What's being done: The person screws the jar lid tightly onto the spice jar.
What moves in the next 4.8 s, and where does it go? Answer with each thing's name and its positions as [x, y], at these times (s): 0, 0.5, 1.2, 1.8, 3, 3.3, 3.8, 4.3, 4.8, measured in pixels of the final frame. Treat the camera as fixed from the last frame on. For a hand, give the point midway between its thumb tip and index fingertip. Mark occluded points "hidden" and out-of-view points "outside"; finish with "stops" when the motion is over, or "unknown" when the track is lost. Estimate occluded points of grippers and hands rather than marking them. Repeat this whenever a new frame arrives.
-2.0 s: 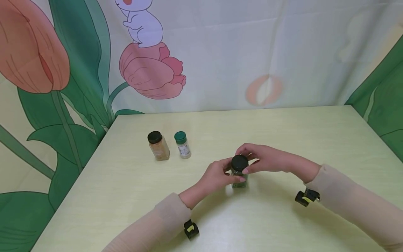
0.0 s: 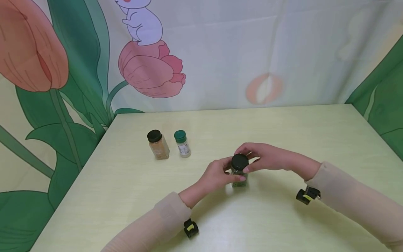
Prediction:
spice jar of green herbs: [239, 178] [239, 178] [239, 178] [239, 178] [236, 173] [234, 171] [231, 167] [226, 163] [220, 158]
black jar lid: [239, 161] [240, 161] [240, 161] [240, 160] [235, 157] [234, 155] [230, 152] [225, 148] [219, 143]
left hand: [235, 164] [235, 165] [235, 165] [235, 165] [231, 160] [229, 158] [225, 154] [220, 150] [215, 145]
right hand: [230, 160] [230, 160] [230, 160] [230, 160] [243, 166] [246, 169] [249, 170] stops

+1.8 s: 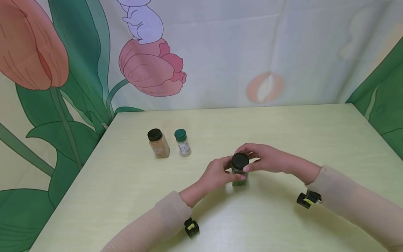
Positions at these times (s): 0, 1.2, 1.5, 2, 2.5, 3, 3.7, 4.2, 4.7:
spice jar of green herbs: [239, 177] [236, 172] [234, 170] [231, 166] [226, 162] [220, 157] [215, 151] [213, 148] [213, 147]
black jar lid: [240, 160] [236, 156] [234, 154] [231, 151] [225, 147] [219, 142] [214, 137] [212, 134] [211, 132]
left hand: [235, 164] [231, 159] [230, 157] [225, 153] [221, 150] [215, 144] [211, 140] [209, 137] [209, 136]
right hand: [230, 159] [243, 165] [246, 169] [249, 170] stops

